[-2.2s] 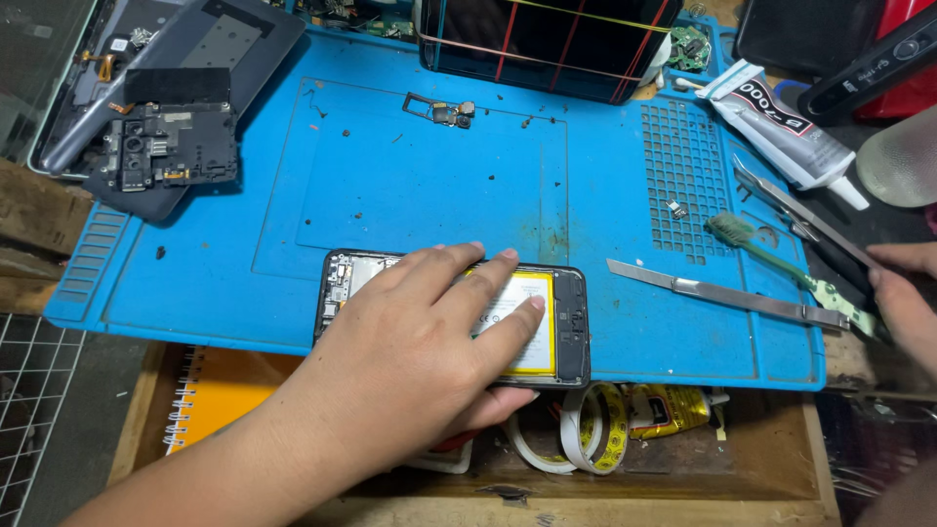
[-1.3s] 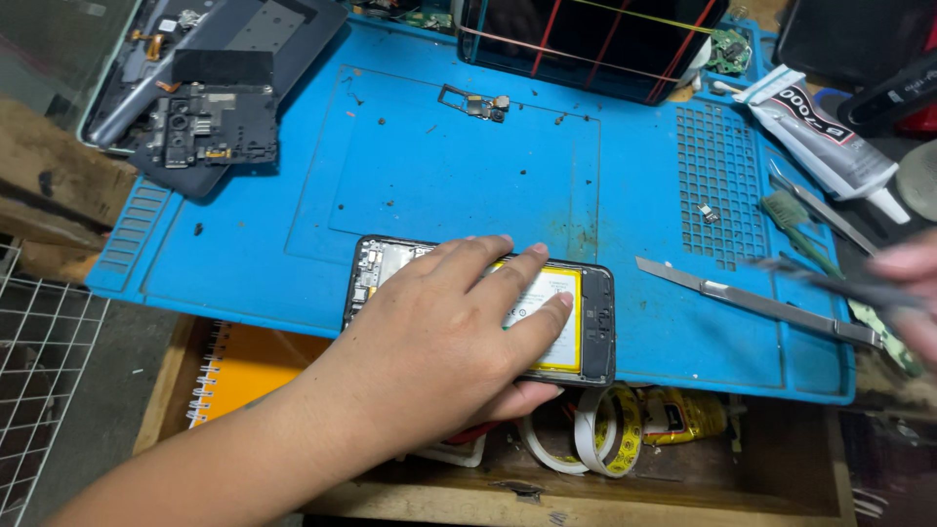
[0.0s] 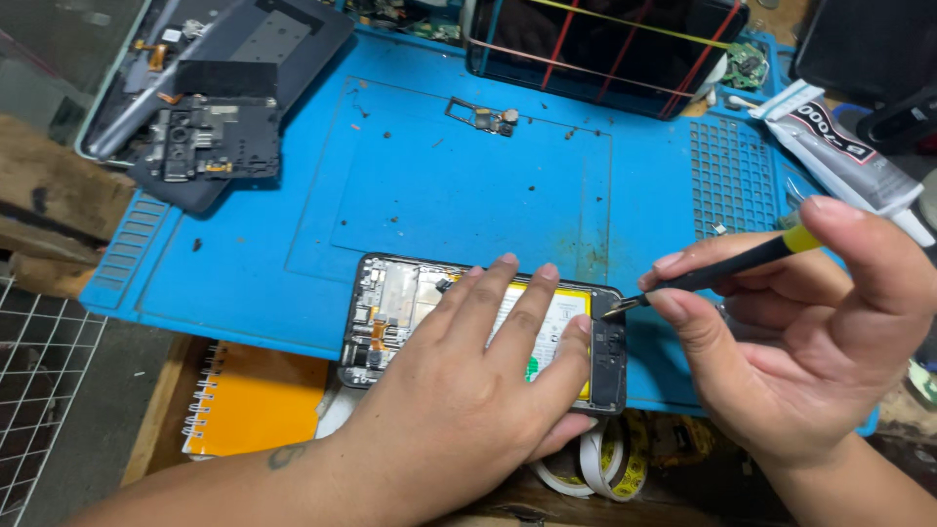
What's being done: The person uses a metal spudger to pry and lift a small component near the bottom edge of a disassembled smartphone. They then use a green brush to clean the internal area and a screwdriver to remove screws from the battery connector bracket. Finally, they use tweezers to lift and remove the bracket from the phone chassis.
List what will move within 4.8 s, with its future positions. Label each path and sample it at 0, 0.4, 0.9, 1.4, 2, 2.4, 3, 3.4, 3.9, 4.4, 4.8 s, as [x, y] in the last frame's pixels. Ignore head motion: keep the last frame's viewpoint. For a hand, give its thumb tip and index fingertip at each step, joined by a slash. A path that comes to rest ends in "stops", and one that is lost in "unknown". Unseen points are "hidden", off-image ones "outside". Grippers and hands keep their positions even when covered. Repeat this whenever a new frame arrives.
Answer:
black screwdriver with yellow cap: [717, 271] [706, 276] [690, 292] [658, 308] [661, 297] [672, 295] [658, 311] [656, 304] [669, 331] [676, 340] [681, 339]
left hand: [585, 435]/[573, 326] [582, 428]/[575, 324] [586, 422]/[573, 321] [583, 420]/[569, 325] [580, 421]/[567, 324] [577, 425]/[569, 325] [577, 424]/[571, 324] [574, 412]/[570, 331] [557, 344]/[582, 324] [573, 338]/[580, 322] [571, 355]/[574, 336]
right hand: [676, 294]/[825, 217] [655, 306]/[781, 228] [689, 303]/[762, 259] [657, 321]/[684, 286] [674, 297]/[696, 249] [691, 314]/[714, 270] [645, 326]/[696, 280] [668, 321]/[709, 271] [682, 351]/[740, 307] [673, 361]/[736, 316] [666, 363]/[748, 310]

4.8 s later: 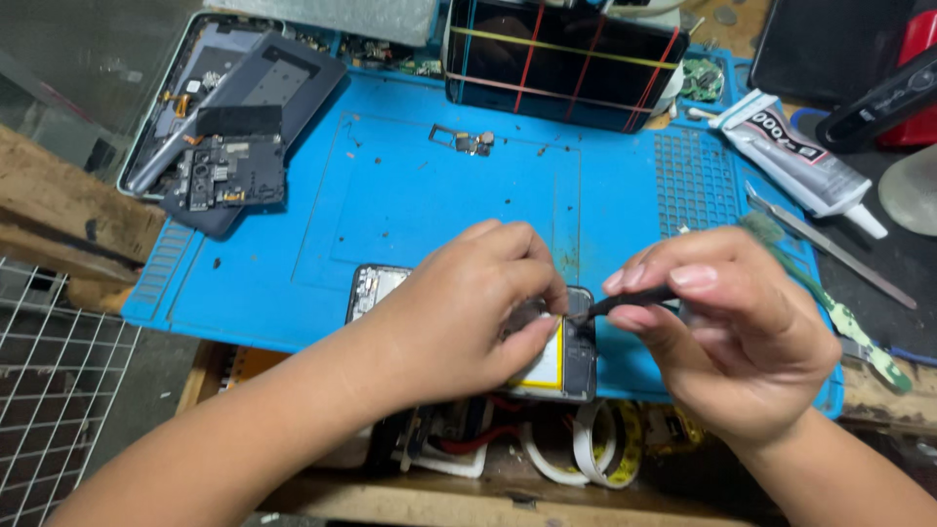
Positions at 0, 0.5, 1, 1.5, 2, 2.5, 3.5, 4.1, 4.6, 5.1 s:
black screwdriver with yellow cap: [632, 299] [628, 281] [623, 305] [629, 314] [626, 282] [638, 272] [718, 209] [719, 214] [712, 226] [637, 249]
left hand: [549, 327]/[551, 310] [556, 318]/[560, 302] [556, 330]/[558, 312] [554, 325]/[561, 311] [551, 322]/[565, 309] [553, 320]/[563, 305] [534, 318]/[532, 309] [521, 256]/[534, 247] [523, 269]/[537, 234] [551, 405]/[539, 280]
right hand: [623, 320]/[669, 259] [639, 308]/[669, 242] [604, 333]/[660, 279] [623, 331]/[663, 288] [627, 316]/[665, 228] [624, 299]/[685, 201] [675, 236]/[814, 135] [678, 242]/[823, 142] [664, 254]/[801, 147] [605, 271]/[692, 202]

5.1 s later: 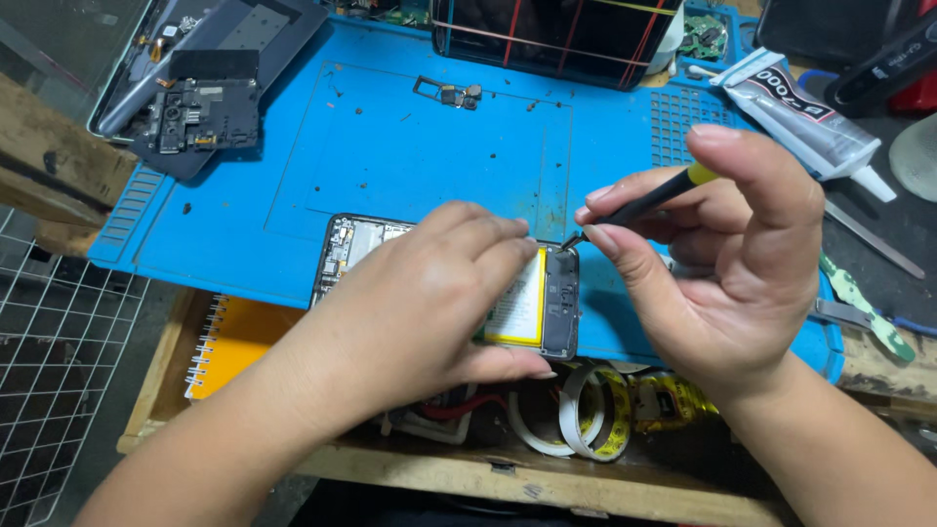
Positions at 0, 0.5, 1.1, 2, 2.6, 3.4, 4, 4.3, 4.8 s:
black screwdriver with yellow cap: [640, 206] [639, 195] [616, 215] [612, 193] [620, 203] [606, 203] [638, 192] [634, 206] [650, 206]
left hand: [537, 378]/[529, 242] [547, 378]/[529, 244] [552, 382]/[535, 251] [549, 382]/[531, 251] [549, 382]/[532, 254] [551, 378]/[537, 251] [552, 378]/[537, 251] [554, 379]/[539, 250] [560, 375]/[537, 255]
right hand: [602, 233]/[709, 149] [605, 222]/[707, 136] [598, 234]/[670, 142] [605, 204]/[637, 142] [622, 196]/[658, 146] [602, 203]/[648, 134] [627, 190]/[671, 132] [632, 215]/[673, 152] [626, 207]/[677, 131]

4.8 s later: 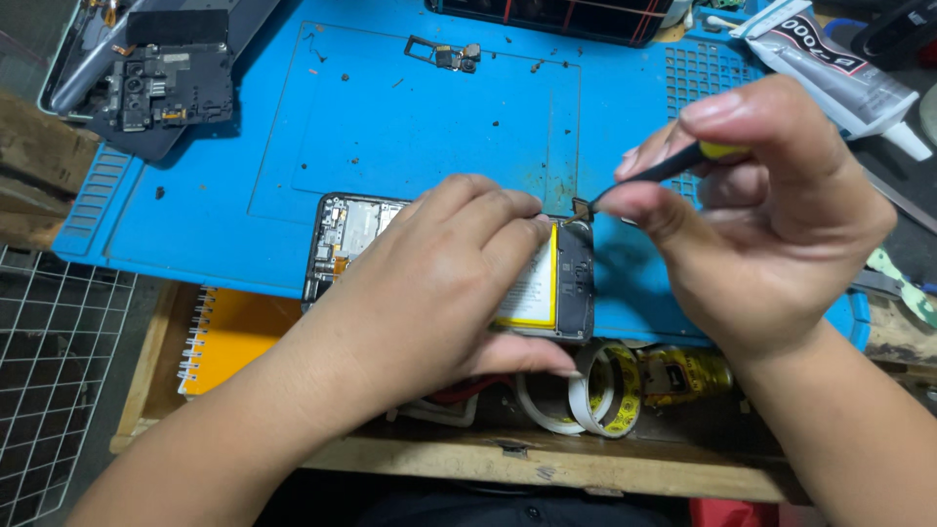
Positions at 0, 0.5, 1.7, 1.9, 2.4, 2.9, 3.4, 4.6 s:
black screwdriver with yellow cap: [653, 176] [632, 174] [752, 112] [766, 99] [730, 128] [644, 138] [656, 160] [670, 157]
slim metal utility knife: [870, 278] [870, 278] [870, 278] [870, 278] [870, 278] [870, 278] [870, 278] [640, 242]
left hand: [560, 356]/[534, 232] [529, 234]/[542, 222] [536, 228]/[541, 220] [536, 229]/[539, 220] [530, 221]/[536, 206] [534, 222]/[535, 217] [526, 221]/[529, 211] [523, 370]/[551, 252]
right hand: [627, 178]/[682, 92] [651, 173]/[699, 100] [695, 156]/[855, 43] [728, 138]/[892, 29] [710, 157]/[791, 106] [676, 174]/[679, 183] [671, 245]/[648, 206] [666, 276]/[662, 232]

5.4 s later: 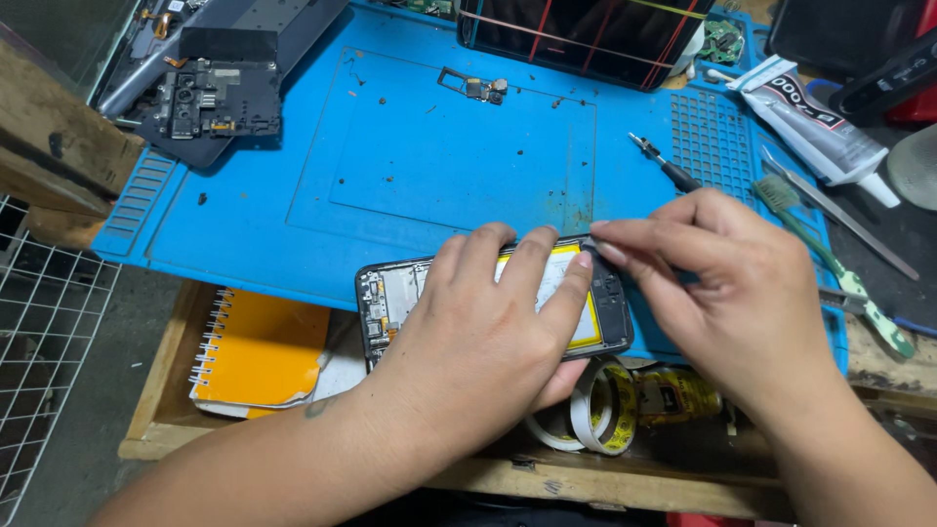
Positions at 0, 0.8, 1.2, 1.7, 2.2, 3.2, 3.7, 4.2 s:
opened smartphone with yellow-edged battery: [495, 305] [487, 301] [487, 300] [488, 300] [488, 302] [489, 300] [490, 299] [471, 300]
slim metal utility knife: [834, 297] [815, 316] [810, 316] [810, 312] [815, 316] [809, 287] [643, 230] [789, 248]
left hand: [572, 368]/[580, 257] [562, 350]/[582, 255] [561, 314]/[580, 251] [564, 308]/[578, 253] [561, 311]/[576, 256] [560, 308]/[579, 253] [551, 336]/[591, 270] [504, 396]/[588, 305]
right hand: [625, 256]/[609, 227] [610, 232]/[611, 214] [614, 231]/[616, 216] [610, 232]/[615, 219] [612, 242]/[614, 227] [615, 243]/[616, 226] [663, 229]/[659, 209] [637, 283]/[625, 262]

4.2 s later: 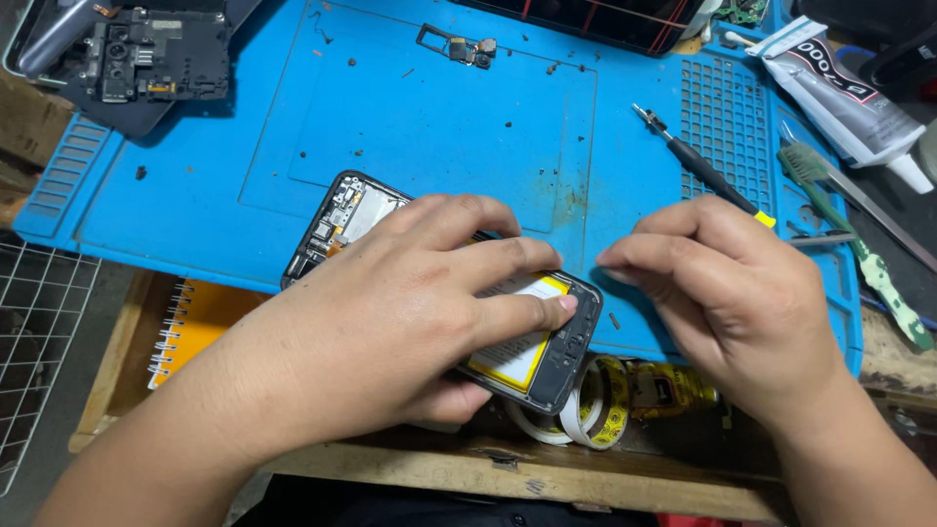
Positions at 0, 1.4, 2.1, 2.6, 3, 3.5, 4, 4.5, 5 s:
slim metal utility knife: [813, 242] [587, 284] [590, 292] [589, 300] [587, 300] [587, 299] [590, 299] [592, 307] [592, 309]
left hand: [472, 402]/[566, 305] [467, 418]/[571, 320] [467, 422]/[571, 320] [467, 421]/[569, 326] [467, 424]/[569, 329] [465, 427]/[566, 332] [468, 418]/[566, 335] [467, 420]/[568, 341] [465, 422]/[567, 347]
right hand: [631, 276]/[617, 252] [613, 285]/[609, 275] [611, 291]/[609, 278] [615, 297]/[608, 286] [614, 300]/[608, 286] [616, 296]/[607, 284] [617, 304]/[612, 282] stops

